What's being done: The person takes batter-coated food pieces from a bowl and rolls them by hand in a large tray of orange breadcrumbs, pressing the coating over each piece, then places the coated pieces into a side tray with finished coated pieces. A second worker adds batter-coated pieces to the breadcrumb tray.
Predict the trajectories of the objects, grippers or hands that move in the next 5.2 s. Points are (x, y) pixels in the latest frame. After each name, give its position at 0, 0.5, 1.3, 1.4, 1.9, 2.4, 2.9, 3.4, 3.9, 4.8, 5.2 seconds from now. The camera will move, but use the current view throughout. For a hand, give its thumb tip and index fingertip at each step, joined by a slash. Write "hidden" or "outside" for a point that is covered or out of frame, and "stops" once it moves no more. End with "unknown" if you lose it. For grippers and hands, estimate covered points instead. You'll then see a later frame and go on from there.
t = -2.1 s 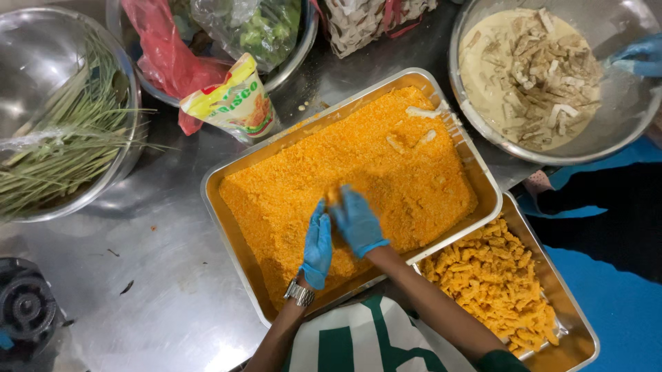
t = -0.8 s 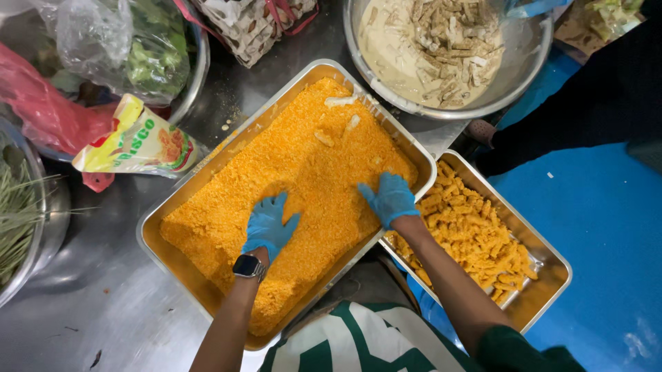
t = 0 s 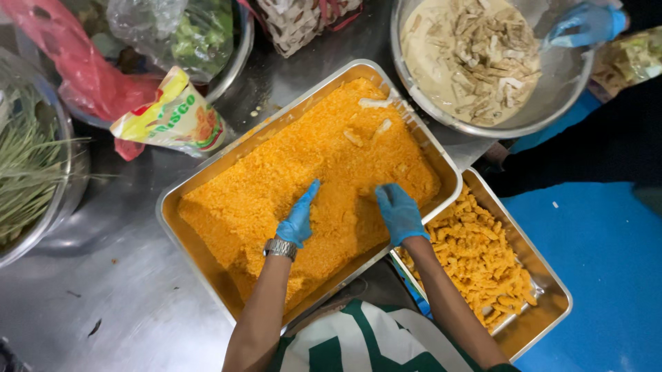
handful of orange breaded strips: hidden hidden (335, 200) (334, 200) (361, 207) (494, 260) hidden hidden hidden hidden hidden
handful of orange breaded strips: hidden hidden hidden hidden hidden hidden hidden hidden (390, 206) (383, 173) (402, 196)
left hand: (315, 195)/(316, 182) (311, 206)/(305, 195) (289, 220)/(280, 203) (290, 217)/(277, 199) (325, 206)/(313, 185) (323, 215)/(310, 196) (360, 256)/(365, 227) (301, 236)/(295, 216) (311, 214)/(299, 207) (348, 187)/(347, 183) (341, 153)/(331, 137)
right hand: (370, 195)/(377, 191) (334, 208)/(345, 187) (329, 203)/(322, 199) (337, 190)/(327, 190) (383, 189)/(347, 189) (526, 256)/(496, 248) (391, 195)/(407, 168) (358, 208)/(374, 184) (392, 197)/(383, 191) (399, 168)/(384, 163) (427, 181)/(393, 179)

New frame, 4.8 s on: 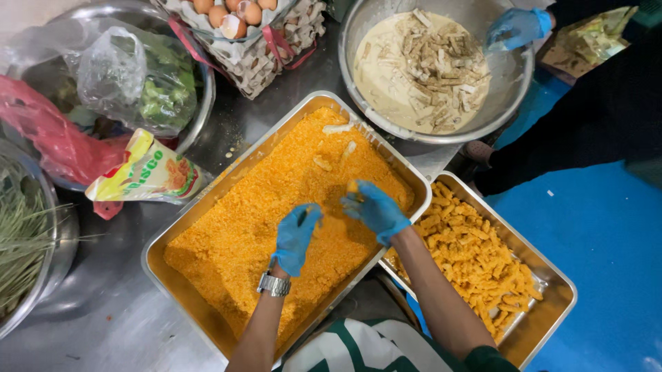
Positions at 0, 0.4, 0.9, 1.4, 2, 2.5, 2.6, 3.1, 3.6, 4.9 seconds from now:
handful of orange breaded strips: (354, 192) (372, 212) hidden hidden hidden hidden hidden hidden hidden hidden
left hand: (320, 211)/(320, 207) (306, 180)/(296, 167) (314, 178)/(298, 173) (313, 175)/(304, 173) (278, 220)/(267, 206) (304, 217)/(290, 204) (300, 219)/(295, 210) (274, 215)/(267, 208) (296, 185)/(282, 176) (339, 179)/(326, 156)
right hand: (367, 185)/(353, 182) (394, 193)/(362, 196) (413, 196)/(420, 188) (341, 169)/(328, 173) (353, 196)/(365, 183) (324, 200)/(329, 200) (316, 199)/(310, 200) (333, 173)/(348, 159) (308, 199)/(326, 171) (451, 215)/(450, 215)

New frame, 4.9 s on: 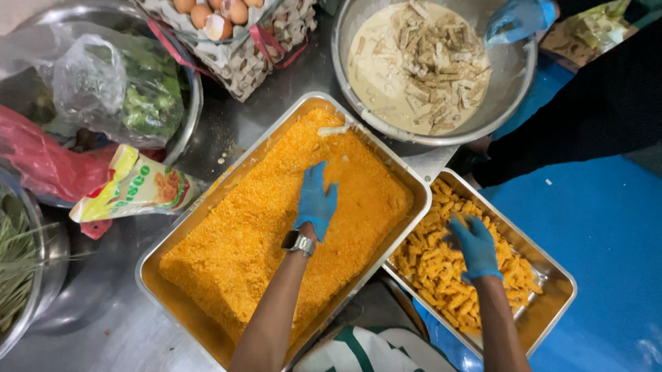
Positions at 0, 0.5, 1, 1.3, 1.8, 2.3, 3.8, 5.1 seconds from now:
left hand: (337, 188)/(324, 164) (349, 231)/(314, 201) (304, 223)/(285, 209) (305, 213)/(296, 200) (297, 221)/(297, 206) (290, 200)/(281, 189) (329, 169)/(312, 138) (328, 225)/(325, 199)
right hand: (454, 222)/(453, 220) (419, 213)/(430, 203) (322, 205)/(334, 182) (316, 213)/(336, 180) (323, 220)/(335, 188) (332, 208)/(347, 204) (339, 153)/(346, 141) (465, 227)/(471, 228)

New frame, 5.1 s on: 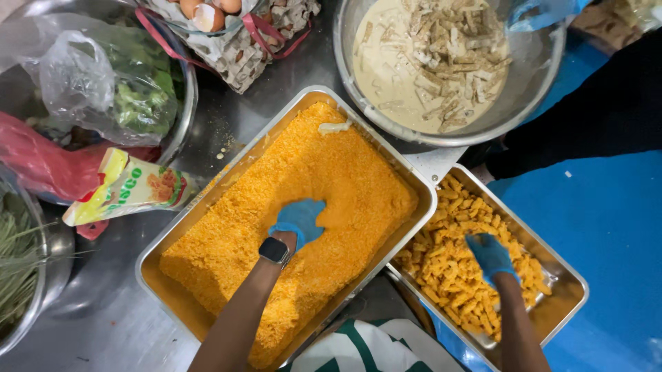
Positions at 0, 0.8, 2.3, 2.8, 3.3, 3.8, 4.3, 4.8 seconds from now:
long white battered strip: (333, 127) hidden hidden (305, 206) (309, 203) (354, 194) hidden hidden
left hand: (325, 229)/(323, 201) (328, 262)/(314, 242) (283, 231)/(275, 213) (302, 222)/(295, 210) (299, 224)/(297, 209) (346, 276)/(330, 234) (320, 228)/(320, 197) (340, 284)/(336, 248)
right hand: (469, 234)/(476, 234) (302, 149)/(310, 149) (299, 222)/(300, 208) (322, 204)/(330, 188) (312, 210)/(312, 202) (342, 214)/(349, 193) (365, 231)/(366, 199) (457, 272)/(443, 260)

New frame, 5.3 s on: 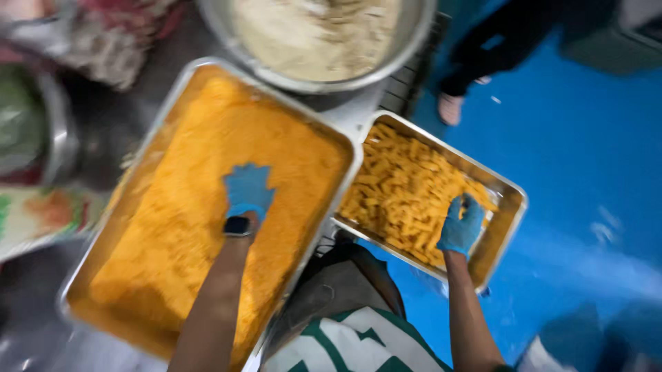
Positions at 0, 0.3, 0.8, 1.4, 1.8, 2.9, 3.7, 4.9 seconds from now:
left hand: (276, 192)/(266, 172) (281, 250)/(270, 226) (237, 243)/(197, 222) (184, 240)/(150, 232) (195, 189)/(204, 178) (210, 226)/(192, 209) (252, 241)/(233, 229) (202, 191)/(204, 175)
right hand: (455, 201)/(465, 193) (295, 176)/(301, 145) (221, 210)/(223, 199) (207, 152)/(196, 119) (202, 188)/(203, 165) (211, 207)/(194, 188) (247, 204)/(251, 196) (213, 168)/(207, 178)

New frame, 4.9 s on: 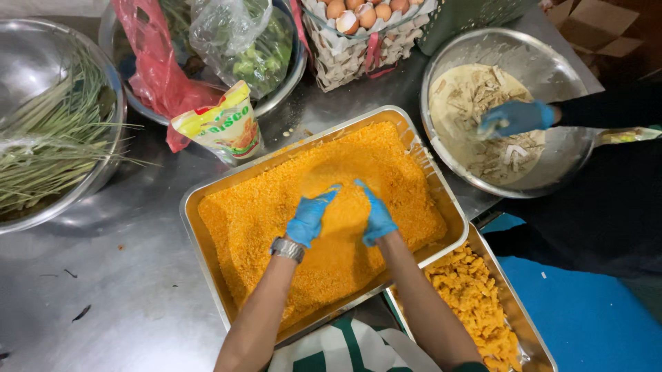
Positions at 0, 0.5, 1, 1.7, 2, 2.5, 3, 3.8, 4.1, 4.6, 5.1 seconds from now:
left hand: (338, 188)/(341, 179) (302, 211)/(303, 198) (272, 255)/(236, 235) (307, 224)/(300, 213) (270, 259)/(240, 247) (263, 272)/(249, 258) (290, 242)/(267, 214) (283, 246)/(247, 227) (273, 241)/(242, 223) (274, 253)/(236, 234) (264, 250)/(242, 238)
right hand: (358, 179)/(340, 182) (371, 190)/(378, 185) (309, 262)/(302, 255) (338, 190)/(339, 174) (328, 170)/(328, 161) (265, 270)/(256, 248) (343, 242)/(337, 228) (366, 172)/(365, 154) (284, 215)/(276, 199) (330, 166)/(331, 148) (265, 254)/(256, 234)

